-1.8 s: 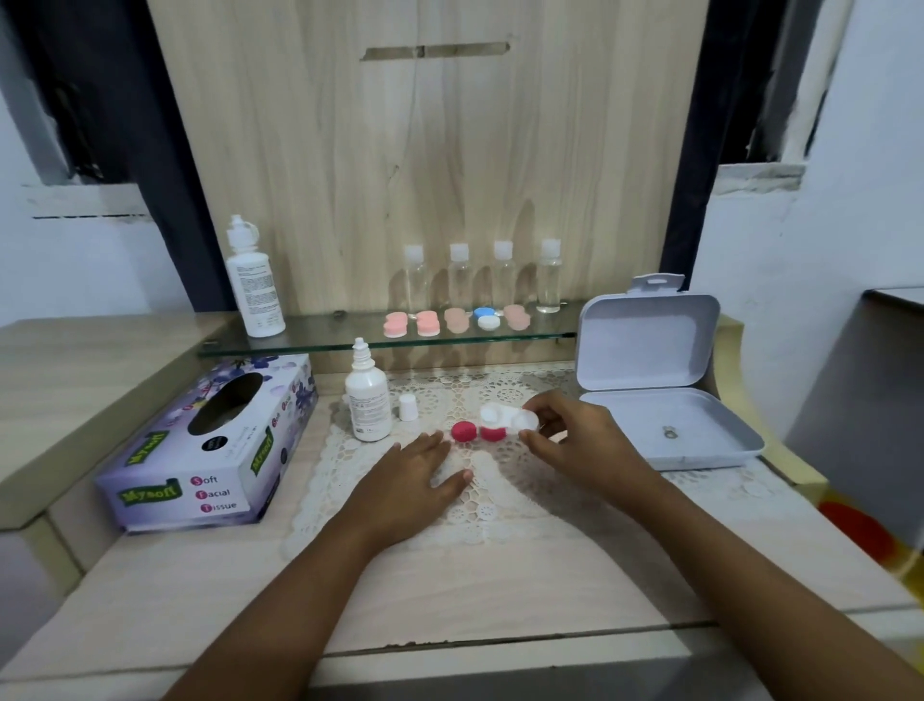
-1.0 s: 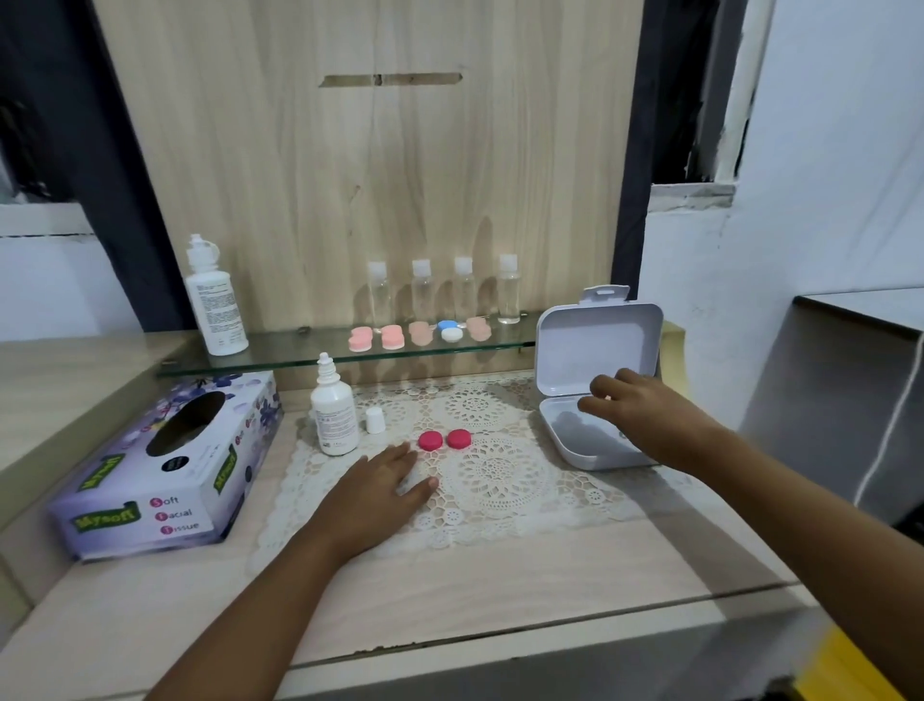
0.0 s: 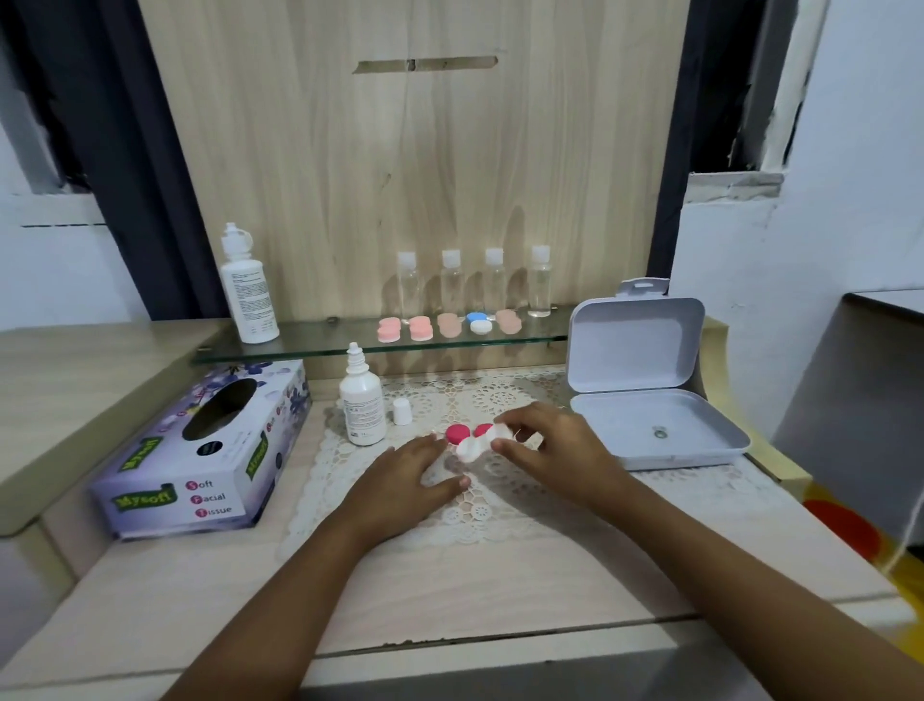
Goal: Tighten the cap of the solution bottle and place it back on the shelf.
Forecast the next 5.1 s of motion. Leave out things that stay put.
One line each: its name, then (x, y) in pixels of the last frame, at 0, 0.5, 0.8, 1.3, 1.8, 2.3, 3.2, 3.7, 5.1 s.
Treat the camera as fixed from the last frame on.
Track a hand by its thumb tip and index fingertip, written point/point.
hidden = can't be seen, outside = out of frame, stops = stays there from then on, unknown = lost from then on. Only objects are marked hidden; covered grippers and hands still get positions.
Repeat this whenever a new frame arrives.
white contact lens case: (482, 442) (472, 463) (471, 464) (471, 465) (471, 465) (471, 465) (471, 465) (471, 465) (478, 462)
white facial tissue: hidden hidden hidden hidden hidden hidden (223, 364) (336, 452) (456, 461)
left hand: (475, 475)/(456, 432) (467, 468)/(462, 421) (397, 367)/(408, 354) (227, 412)/(245, 412) (237, 425)/(253, 414) (245, 412)/(240, 413) (187, 266)/(201, 291) (391, 381)/(389, 389) (456, 460)/(465, 439)
right hand: (493, 438)/(490, 418) (488, 462)/(483, 441) stops

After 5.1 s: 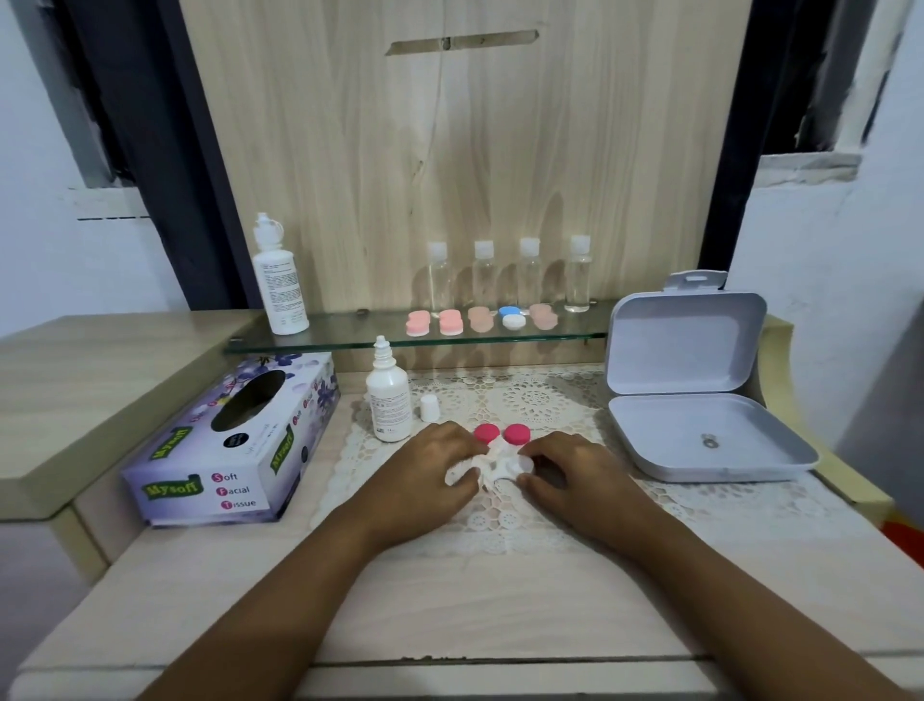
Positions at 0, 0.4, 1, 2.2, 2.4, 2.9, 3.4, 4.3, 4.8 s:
white facial tissue: (484, 463) (494, 460) (493, 465) (494, 467) (488, 469) (480, 469) (461, 445) (560, 449) (524, 459)
left hand: (484, 462)/(493, 440) (480, 479)/(484, 472) (483, 467)/(483, 472) (484, 474)/(472, 477) (491, 466)/(489, 460) (495, 459)/(496, 450) (473, 437)/(475, 437) (474, 412)/(482, 405) (500, 473)/(501, 456)
right hand: (516, 467)/(514, 448) (516, 467)/(514, 450) (514, 468)/(514, 449) (519, 467)/(517, 449) (518, 465)/(516, 447) (517, 467)/(517, 448) (519, 465)/(510, 436) (551, 413)/(567, 415) (535, 464)/(516, 457)

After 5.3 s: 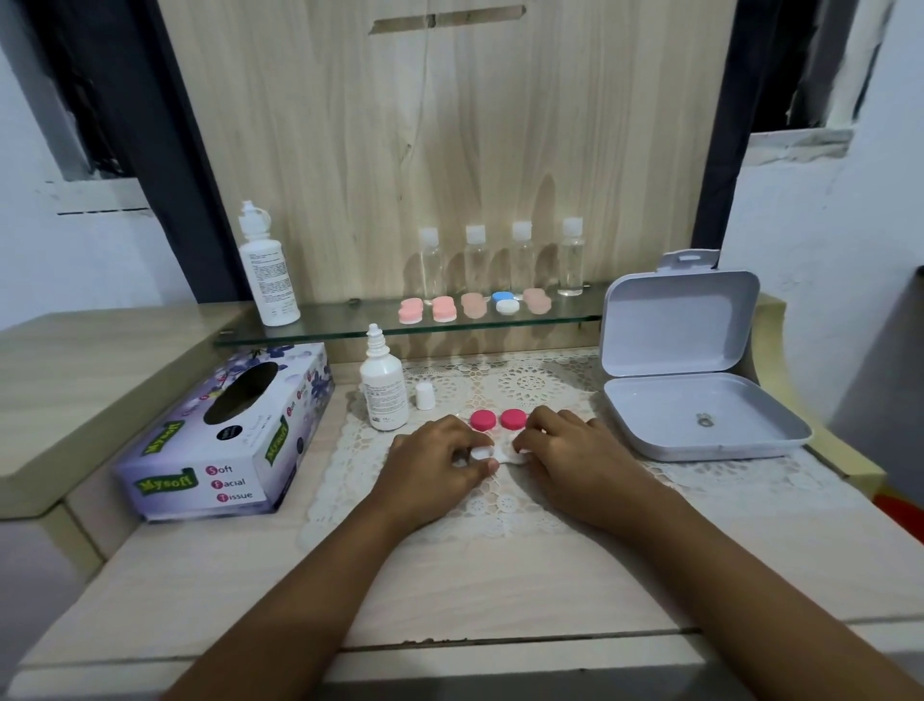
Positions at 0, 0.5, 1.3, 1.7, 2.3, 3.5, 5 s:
white contact lens case: (494, 452) (494, 454) (494, 453) (493, 454) (495, 454) (504, 433) (489, 446)
white facial tissue: (513, 448) (511, 450) (510, 450) (512, 451) (524, 452) (555, 432) (494, 440)
left hand: (498, 457)/(498, 440) (497, 459)/(499, 442) (497, 456)/(499, 439) (497, 456)/(499, 437) (498, 457)/(500, 438) (504, 455)/(501, 416) (512, 465)/(510, 427)
right hand: (519, 456)/(514, 447) (518, 454)/(506, 448) (522, 455)/(514, 447) (523, 457)/(507, 449) (519, 448)/(516, 442) (545, 414)/(537, 402) (501, 457)/(490, 442)

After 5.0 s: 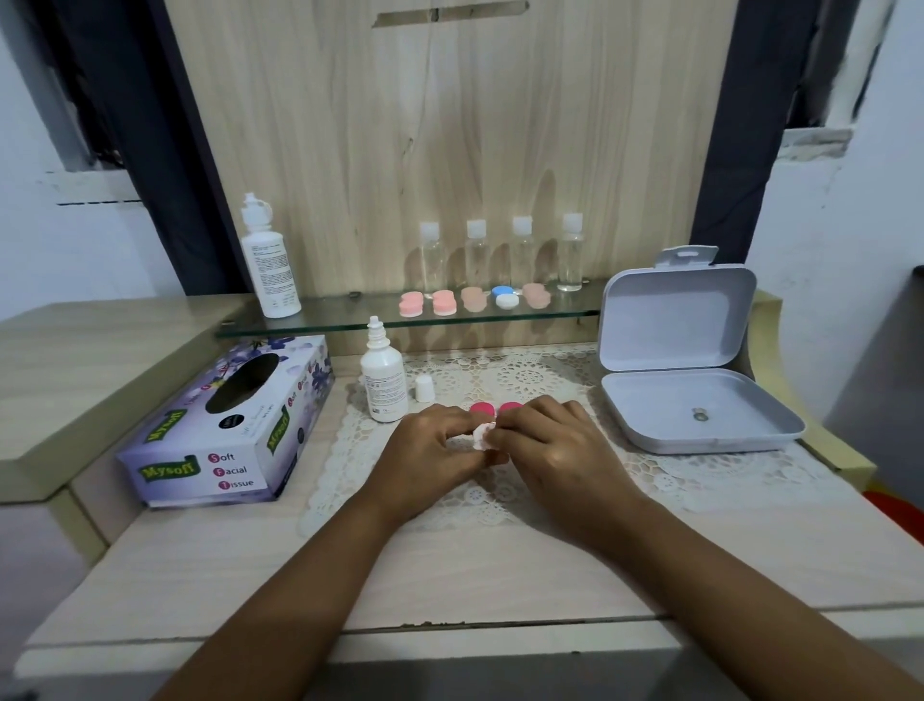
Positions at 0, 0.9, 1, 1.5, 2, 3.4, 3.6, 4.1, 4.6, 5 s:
white contact lens case: (488, 437) (495, 427) (493, 427) (498, 422) (499, 428) (502, 420) (501, 417) (497, 427) (486, 436) (483, 438)
white facial tissue: (492, 431) (508, 418) (508, 417) (526, 409) (522, 411) (554, 420) (557, 448) (546, 433) stops
left hand: (510, 456)/(508, 418) (500, 451)/(498, 408) (499, 451)/(494, 409) (499, 447)/(495, 400) (502, 452)/(497, 410) (503, 445)/(498, 403) (497, 439)/(495, 399) (486, 424)/(491, 401) (479, 433)/(478, 409) (484, 454)/(453, 418)
right hand: (499, 447)/(488, 433) (524, 443)/(508, 427) (522, 447)/(503, 433) (556, 433)/(533, 410) (545, 438)/(528, 415) (544, 404)/(537, 396) (524, 414)/(521, 395) (520, 433)/(517, 420) (542, 444)/(527, 400) (562, 451)/(543, 424)

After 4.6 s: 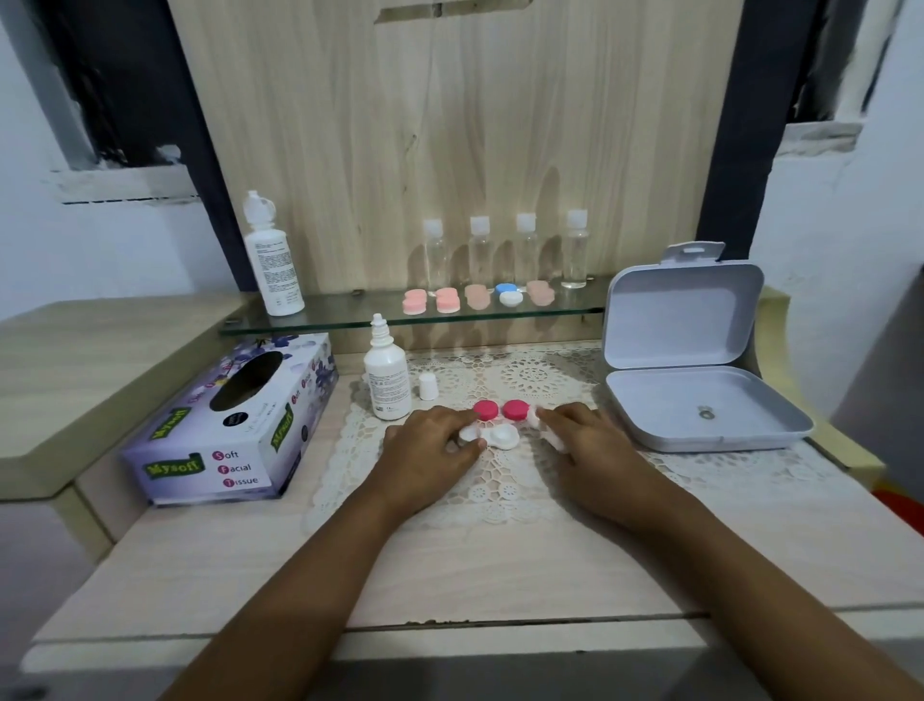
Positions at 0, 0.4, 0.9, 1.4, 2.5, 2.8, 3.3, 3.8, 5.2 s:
white facial tissue: (544, 428) (548, 429) (564, 429) (279, 521) outside outside outside outside hidden
left hand: (483, 431)/(482, 407) (488, 452)/(456, 415) (478, 447)/(447, 405) (237, 606)/(242, 520) outside outside outside outside (471, 444)/(456, 392)
right hand: (547, 442)/(531, 397) (566, 449)/(547, 422) (573, 433)/(553, 423) (298, 508)/(288, 482) outside outside outside outside (497, 430)/(493, 375)

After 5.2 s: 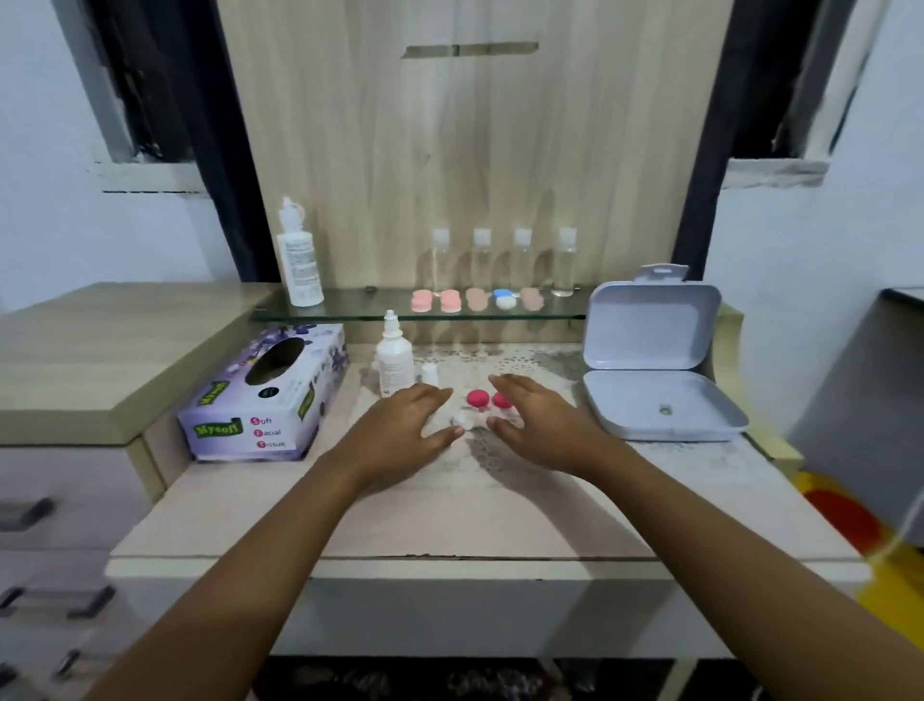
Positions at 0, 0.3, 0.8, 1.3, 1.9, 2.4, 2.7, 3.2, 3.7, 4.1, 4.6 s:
small white solution bottle: (394, 360) (394, 360) (394, 360) (394, 357) (422, 368) (424, 402) (428, 399) (432, 396) (431, 397) (436, 389) (460, 391)
left hand: (464, 424)/(453, 381) (466, 421)/(461, 399) (448, 392)/(447, 383) (423, 368)/(387, 343) (434, 385)/(423, 343) (406, 426)/(422, 382) (394, 407)/(424, 377) (399, 398)/(431, 375) (393, 404)/(428, 375) (401, 401)/(427, 368) (430, 391)/(456, 371)
right hand: (486, 414)/(486, 368) (496, 426)/(497, 396) (499, 422)/(498, 404) (500, 419)/(497, 399) (501, 417)/(498, 402) (500, 418)/(498, 397) (499, 417)/(497, 396) (499, 416)/(498, 397) stops

